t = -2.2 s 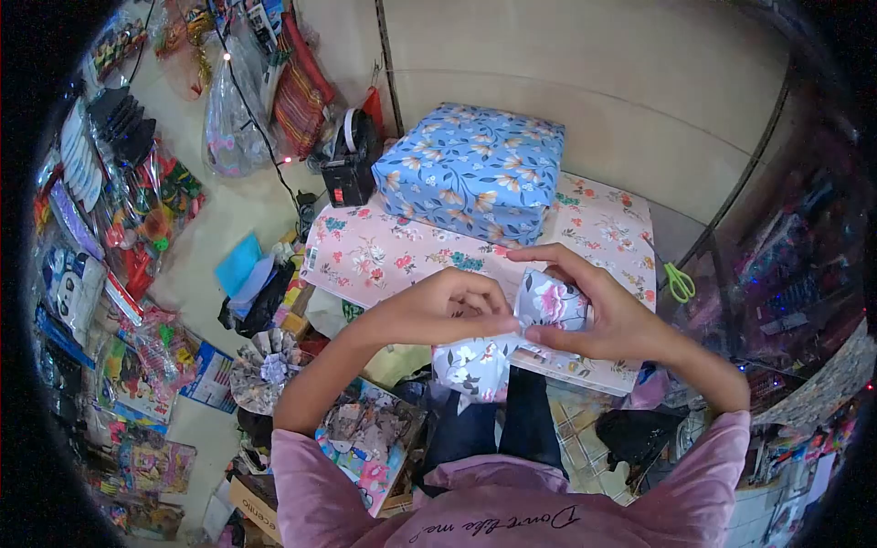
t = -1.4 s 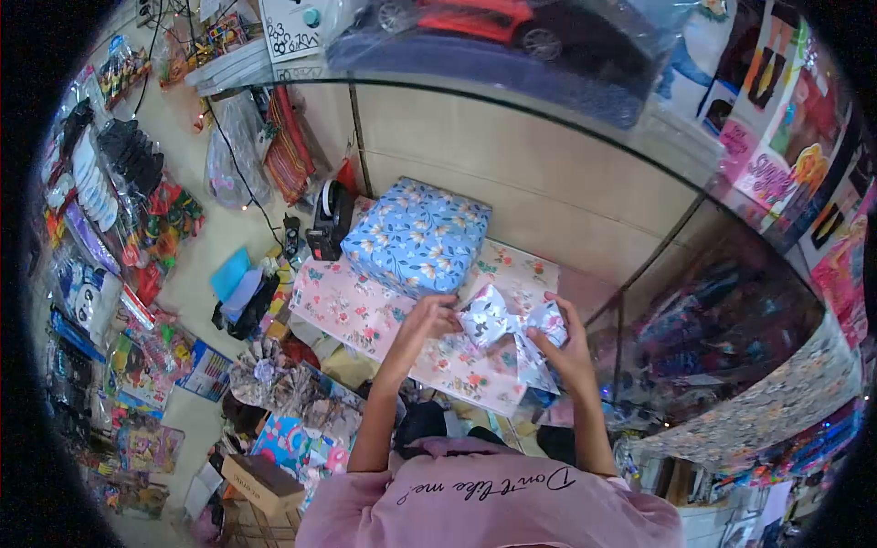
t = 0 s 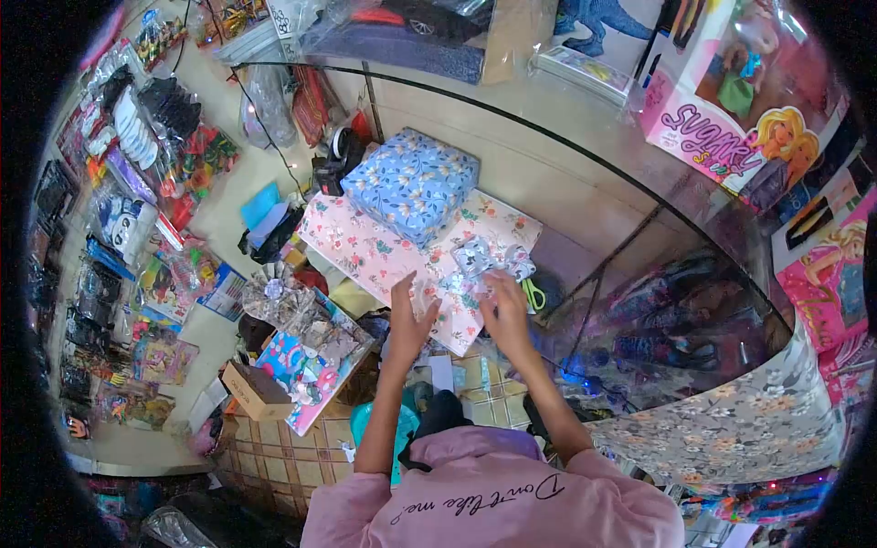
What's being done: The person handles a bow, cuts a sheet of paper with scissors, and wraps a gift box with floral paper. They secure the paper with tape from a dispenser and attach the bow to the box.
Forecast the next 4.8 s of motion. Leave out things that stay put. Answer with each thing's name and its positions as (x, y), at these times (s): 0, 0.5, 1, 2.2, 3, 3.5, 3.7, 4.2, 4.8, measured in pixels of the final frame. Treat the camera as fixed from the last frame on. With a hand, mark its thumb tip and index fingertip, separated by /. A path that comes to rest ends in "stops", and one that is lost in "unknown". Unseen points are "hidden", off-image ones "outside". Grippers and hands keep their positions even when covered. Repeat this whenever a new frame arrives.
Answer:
grey floral paper sheet with white back: hidden (397, 344) (397, 344) (399, 364) (399, 367) (409, 363) (401, 366) (370, 358) (326, 439)
left hand: (438, 303)/(414, 274) (402, 347)/(383, 329) (372, 377)/(363, 367) (381, 398)/(371, 388) (383, 398)/(376, 394) (382, 396)/(375, 396) (390, 399)/(373, 391) (376, 403)/(356, 387) (293, 447)/(307, 440)
right hand: (482, 298)/(490, 272) (466, 316)/(463, 299) (407, 365)/(401, 358) (392, 378)/(391, 377) (414, 371)/(417, 362) (422, 369)/(425, 358) (416, 369)/(414, 358) (361, 406)/(352, 387) (343, 420)/(315, 390)

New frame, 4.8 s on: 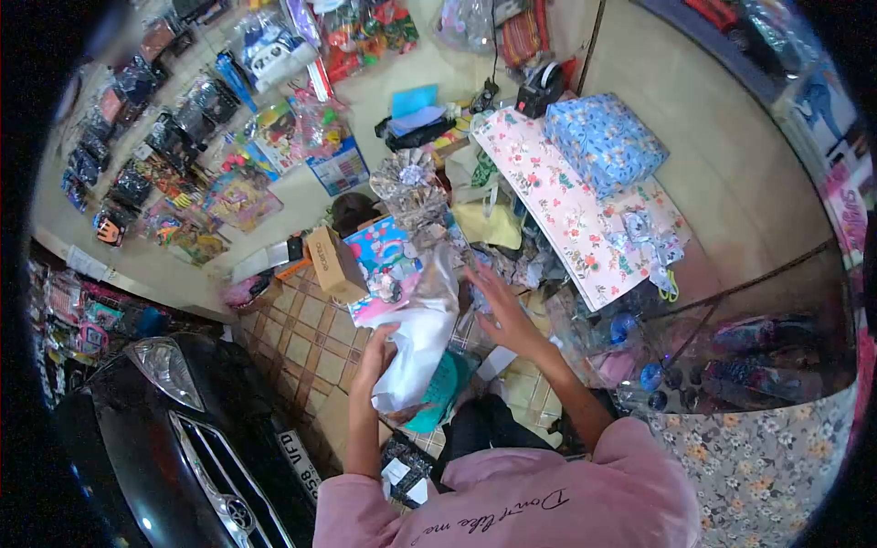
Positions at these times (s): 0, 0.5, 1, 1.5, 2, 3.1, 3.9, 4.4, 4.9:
grey floral paper sheet with white back: (418, 336) (434, 335) (424, 350) (477, 341) (557, 318) (534, 367) (480, 355) (494, 340) (514, 352)
green-handled scissors: (666, 285) (666, 285) (666, 285) (666, 285) (666, 285) (662, 329) (665, 320) stops
left hand: (390, 327)/(404, 327) (329, 301)/(341, 299) (306, 229)/(280, 199) (509, 447)/(533, 410) (527, 369)/(559, 341) (521, 343)/(520, 327) (456, 329)/(450, 314) (514, 364)/(522, 350) (542, 392)/(544, 373)
right hand: (474, 318)/(469, 274) (520, 349)/(519, 325) (517, 377)/(507, 364) (544, 361)/(536, 343) (639, 320)/(637, 316) (658, 345)/(676, 332) (662, 336)/(672, 321) (630, 340)/(631, 330) (537, 355)/(542, 349)

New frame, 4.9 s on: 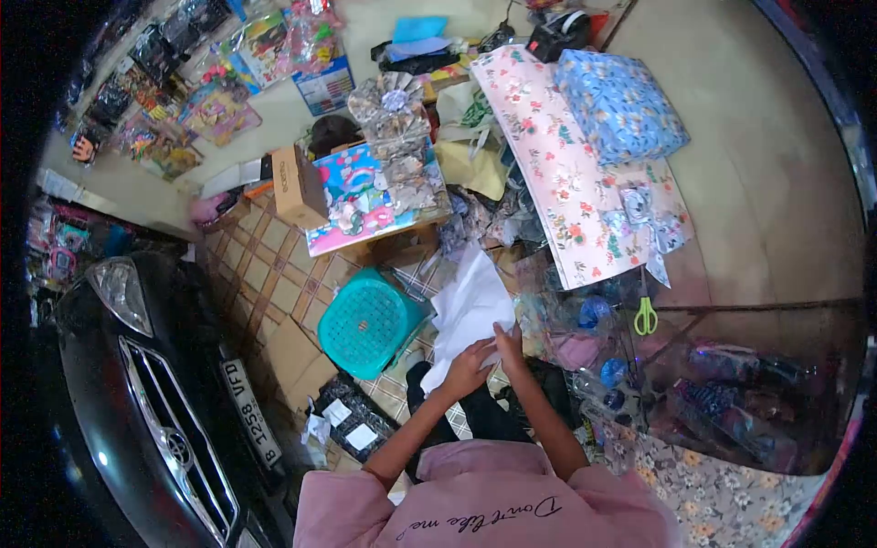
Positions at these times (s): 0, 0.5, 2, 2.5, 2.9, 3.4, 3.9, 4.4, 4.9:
grey floral paper sheet with white back: (470, 312) (479, 302) (487, 211) (476, 212) (474, 222) stops
pink floral wrapping paper: (578, 171) (578, 171) (578, 171) (578, 171) (578, 171) (578, 171) (578, 171) (557, 166) (562, 166)
left hand: (492, 366)/(498, 344) (458, 338)/(457, 319) (454, 233)/(450, 227) (454, 227)/(451, 225) (450, 209)/(451, 214) (467, 182)/(471, 178) (539, 180)/(525, 165) (530, 167)/(506, 155) (532, 154)/(527, 153)
right hand: (496, 321)/(502, 315) (487, 299)/(484, 287) (456, 224)/(461, 201) (453, 232)/(451, 210) (462, 199)/(462, 195) (468, 205)/(464, 197) (560, 211)/(584, 163) (562, 228)/(588, 173) (580, 206)/(589, 179)

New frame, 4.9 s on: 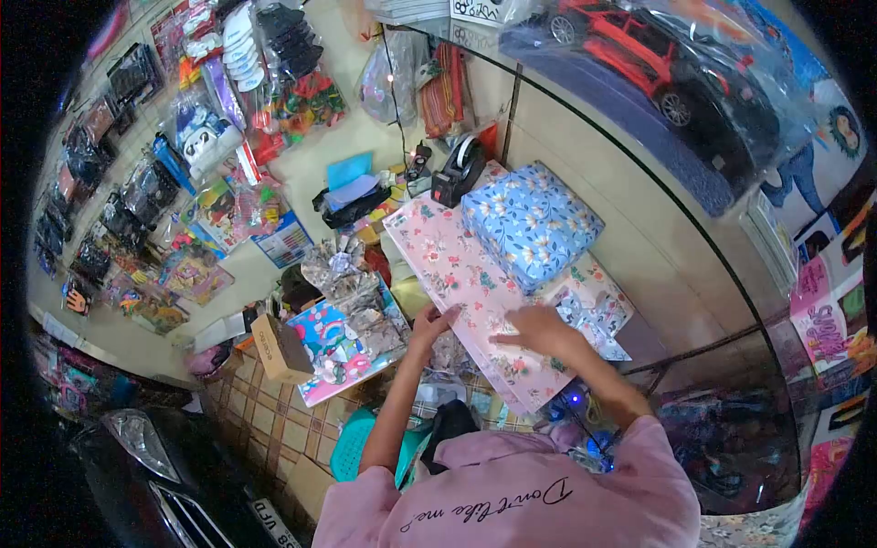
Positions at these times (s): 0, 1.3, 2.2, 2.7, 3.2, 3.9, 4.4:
pink floral wrapping paper: (493, 295) (485, 278) (488, 288) (495, 300) (506, 307) (519, 307) (519, 307)
left hand: (455, 310)/(452, 306) (437, 222)/(408, 201) (443, 234)/(414, 208) (452, 225)/(422, 192) (455, 284)/(446, 257) (472, 483)/(460, 463) (456, 503)/(445, 483)
right hand: (501, 351)/(508, 317) (431, 183)/(429, 181) (431, 182)/(429, 181) (446, 196)/(433, 174) (457, 261)/(455, 236) (470, 457)/(465, 446) (451, 496)/(441, 475)

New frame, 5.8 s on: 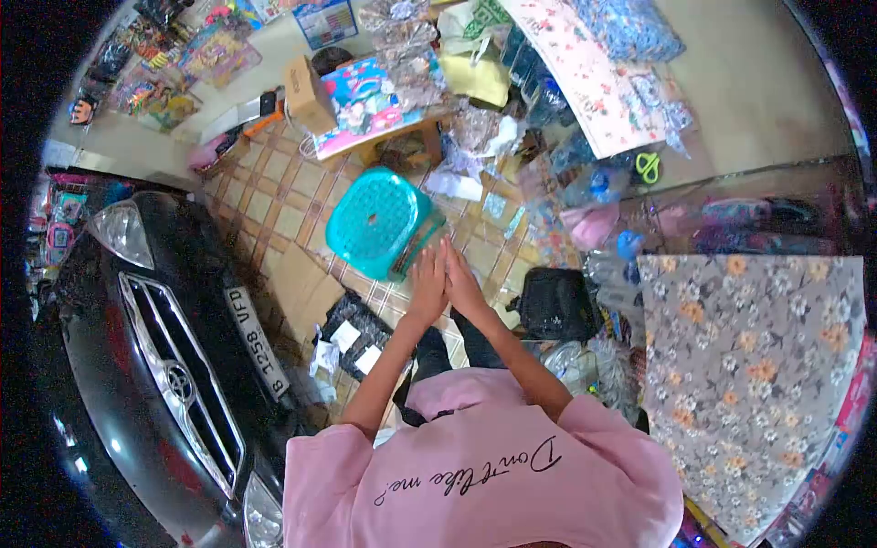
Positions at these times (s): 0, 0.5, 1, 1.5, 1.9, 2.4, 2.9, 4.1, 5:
grey floral paper bow: (660, 105) (660, 105) (660, 105) (660, 105) (660, 105) (660, 105) (663, 100) outside outside
blue floral gift box: (628, 23) (628, 23) (628, 23) (625, 14) (619, 18) (590, 11) stops
left hand: (445, 281)/(441, 245) (470, 227)/(465, 186) (516, 91)/(521, 57) (570, 28)/(571, 10) outside (612, 16)/(613, 6) (611, 12)/(612, 4) outside outside
right hand: (443, 269)/(451, 235) (467, 217)/(470, 181) (521, 89)/(523, 65) (617, 21)/outside (614, 32)/(623, 3) (662, 55)/(663, 41) (669, 104)/(671, 92) outside outside

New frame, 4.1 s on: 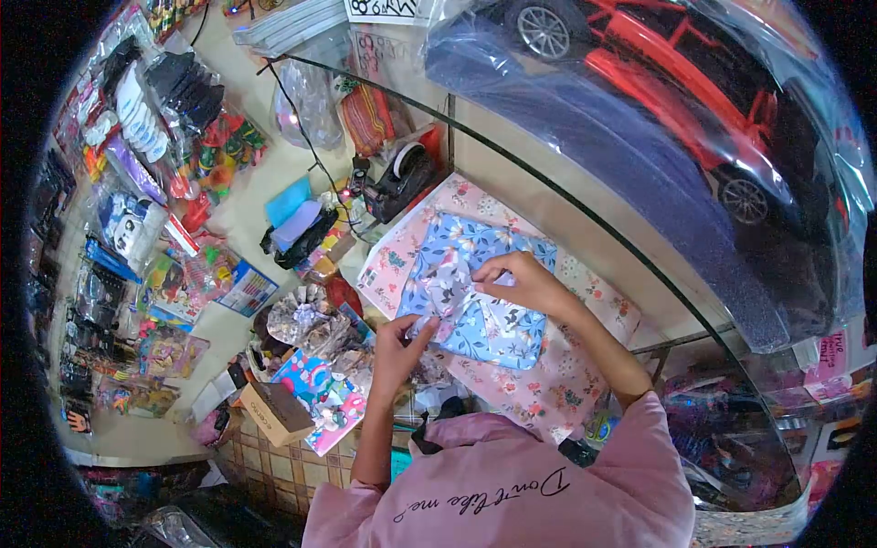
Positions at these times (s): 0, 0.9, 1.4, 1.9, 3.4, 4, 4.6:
small piece of tape: hidden hidden hidden (372, 197) (366, 215) (370, 222) (343, 235)
left hand: (434, 323)/(431, 327) (372, 289)/(364, 283) (373, 214)/(358, 188) (378, 209)/(360, 184) (383, 220)/(364, 194) (384, 222)/(363, 196) (337, 239)/(343, 231)
right hand: (480, 290)/(478, 281) (428, 249)/(429, 240) (379, 186)/(385, 194) (378, 188)/(381, 195) (368, 212)/(376, 222) (376, 221)/(379, 225) (340, 242)/(347, 246)

